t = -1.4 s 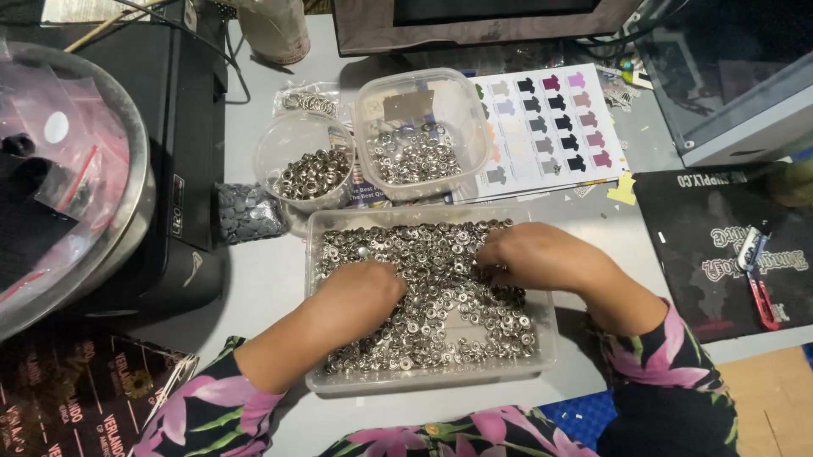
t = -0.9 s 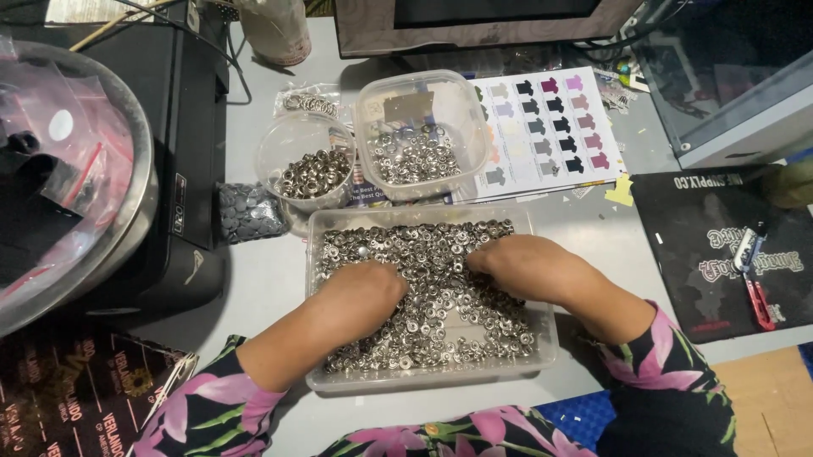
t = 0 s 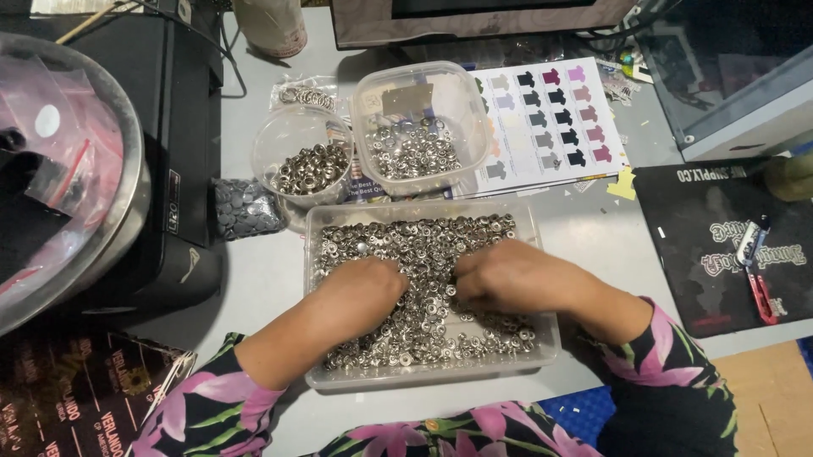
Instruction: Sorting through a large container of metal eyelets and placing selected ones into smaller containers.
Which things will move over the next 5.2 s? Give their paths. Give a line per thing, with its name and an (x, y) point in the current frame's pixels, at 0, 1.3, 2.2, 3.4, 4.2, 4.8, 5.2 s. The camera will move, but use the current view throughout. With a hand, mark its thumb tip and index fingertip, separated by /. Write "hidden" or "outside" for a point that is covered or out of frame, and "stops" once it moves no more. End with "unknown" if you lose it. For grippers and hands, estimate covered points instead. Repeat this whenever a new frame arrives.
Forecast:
left hand: (383, 289)/(386, 298) (383, 292)/(387, 298) (372, 259)/(377, 265) (388, 335)/(394, 345) (374, 265)/(385, 258) (380, 227)/(391, 228) (380, 221)/(391, 220)
right hand: (468, 303)/(466, 309) (472, 281)/(469, 284) (464, 271)/(421, 276) (491, 337)/(481, 346) (425, 294)/(418, 294) (389, 355)/(378, 359) (422, 278)/(422, 291)

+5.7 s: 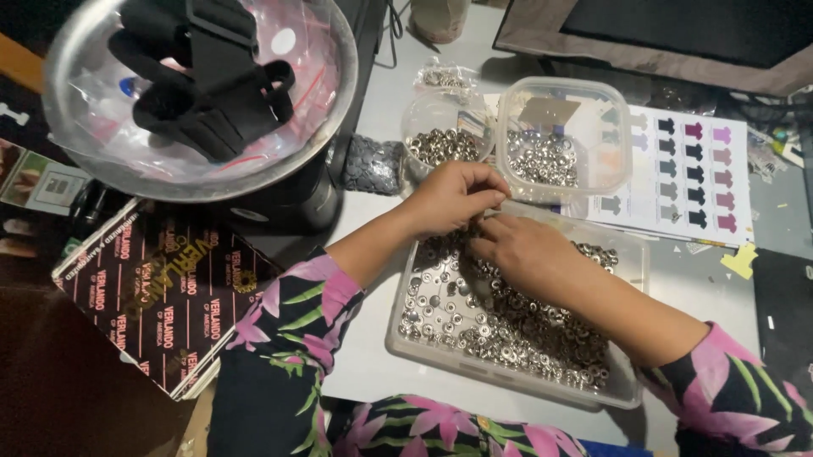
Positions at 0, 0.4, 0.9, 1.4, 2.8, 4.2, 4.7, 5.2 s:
left hand: (501, 195)/(509, 193) (503, 196)/(513, 193) (503, 214)/(513, 213) (455, 232)/(453, 243) (554, 138)/(550, 155) (476, 232)/(468, 237) (481, 235)/(472, 237) (584, 111)/(589, 120)
right hand: (497, 252)/(483, 252) (476, 255)/(458, 255) (547, 293)/(526, 297) (557, 311)/(545, 298) (540, 279)/(542, 270) stops

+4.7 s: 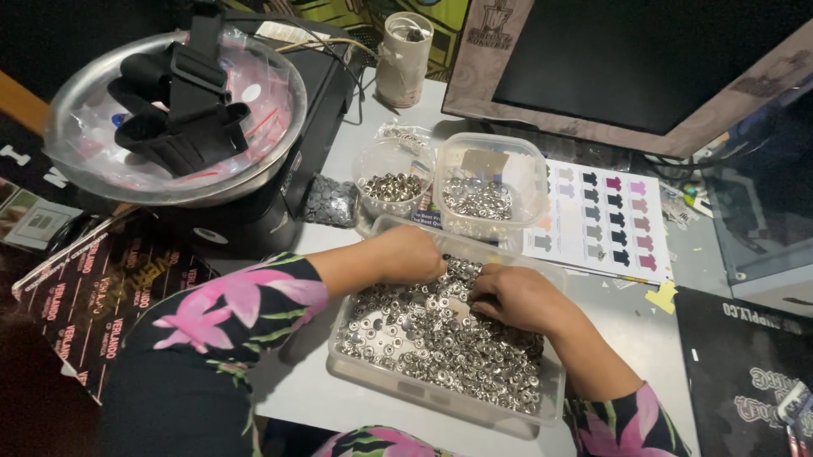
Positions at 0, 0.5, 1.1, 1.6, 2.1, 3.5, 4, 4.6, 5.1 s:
pile of silver metal eyelets: (445, 333) (449, 328) (447, 330) (446, 332) (446, 333) (464, 336) (460, 336) (454, 327) (452, 330)
left hand: (424, 268)/(417, 270) (493, 159)/(496, 166) (418, 287)/(419, 277) (425, 272)/(428, 268) (491, 180)/(492, 181) (409, 347)/(412, 351) (393, 352)/(389, 360) (412, 324)/(414, 313) (412, 314)/(480, 289)
right hand: (472, 308)/(477, 303) (477, 308)/(478, 301) (474, 307)/(476, 302) (474, 308)/(476, 301) (474, 311)/(479, 308) (501, 297)/(472, 289) (509, 314)/(491, 319) (469, 376)/(452, 357) (465, 373)/(457, 362)

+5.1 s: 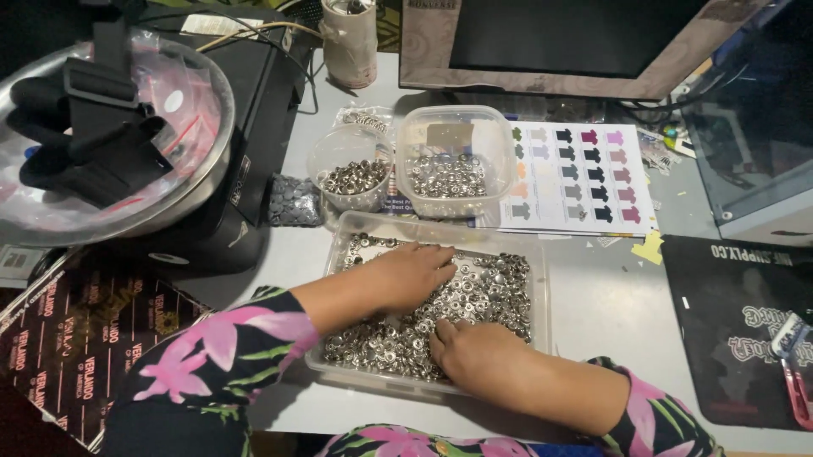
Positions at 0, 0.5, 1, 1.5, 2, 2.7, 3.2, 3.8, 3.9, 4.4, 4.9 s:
left hand: (391, 304)/(457, 268) (379, 355)/(407, 341) (405, 310)/(413, 257) (417, 348)/(441, 315) (415, 306)/(407, 257) (359, 331)/(381, 342) (389, 335)/(398, 333) (421, 289)/(404, 295) (421, 285)/(411, 294) (443, 169)/(444, 195) (438, 250)/(435, 254)
right hand: (452, 355)/(444, 345) (453, 354)/(441, 342) (456, 353)/(446, 347) (454, 349)/(439, 334) (453, 349)/(444, 342) (473, 348)/(466, 349) (459, 367)/(426, 363) (459, 365)/(432, 364) (457, 367)/(437, 366) (462, 355)/(435, 362) (477, 288)/(470, 306)

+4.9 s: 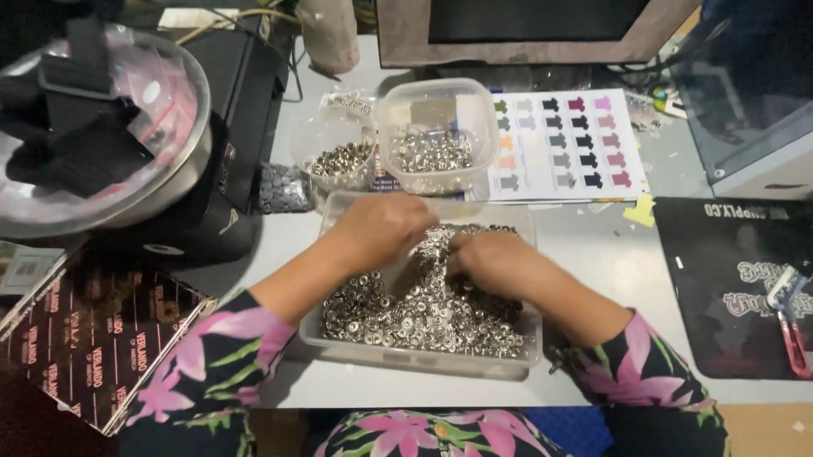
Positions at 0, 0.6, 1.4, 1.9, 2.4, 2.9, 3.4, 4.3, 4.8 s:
left hand: (424, 225)/(422, 230) (380, 324)/(401, 302) (367, 277)/(375, 283) (390, 301)/(397, 296) (391, 301)/(410, 294) (380, 297)/(391, 301) (375, 289)/(380, 303) (369, 325)/(384, 324) (384, 325)/(401, 308)
right hand: (465, 260)/(460, 279) (458, 279)/(452, 282) (479, 249)/(472, 254) (499, 269)/(469, 256) (488, 271)/(467, 265) (479, 257)/(463, 260) (486, 248)/(472, 252) (479, 246)/(471, 259) (452, 257)/(436, 265)

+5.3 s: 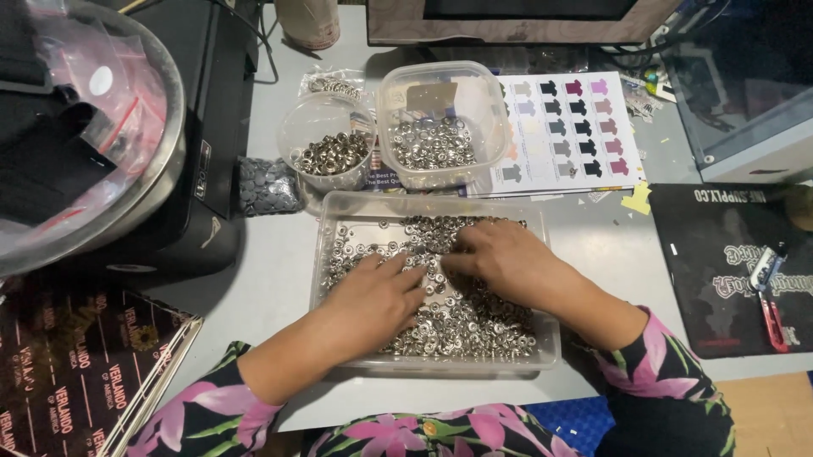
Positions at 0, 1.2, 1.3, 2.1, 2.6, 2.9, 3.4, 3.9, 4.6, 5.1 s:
pile of silver metal eyelets: (438, 293) (440, 293) (438, 293) (442, 295) (441, 293) (442, 290) (435, 287) (436, 290) (433, 290) (426, 280)
left hand: (413, 323)/(423, 294) (408, 298)/(414, 299) (432, 277)/(428, 282) (439, 262)/(441, 266) (434, 264)/(431, 268) (432, 267)/(435, 269) (437, 114)/(435, 139) (412, 247)/(416, 241) (380, 287)/(393, 264) (386, 331)/(394, 320)
right hand: (469, 264)/(451, 261) (476, 267)/(459, 273) (483, 268)/(476, 278) (474, 259)/(471, 261) (470, 257)/(462, 265) (471, 257)/(460, 264) (476, 266)/(470, 272) (485, 270)/(483, 267) (496, 125)/(482, 130) (462, 335)/(431, 336)

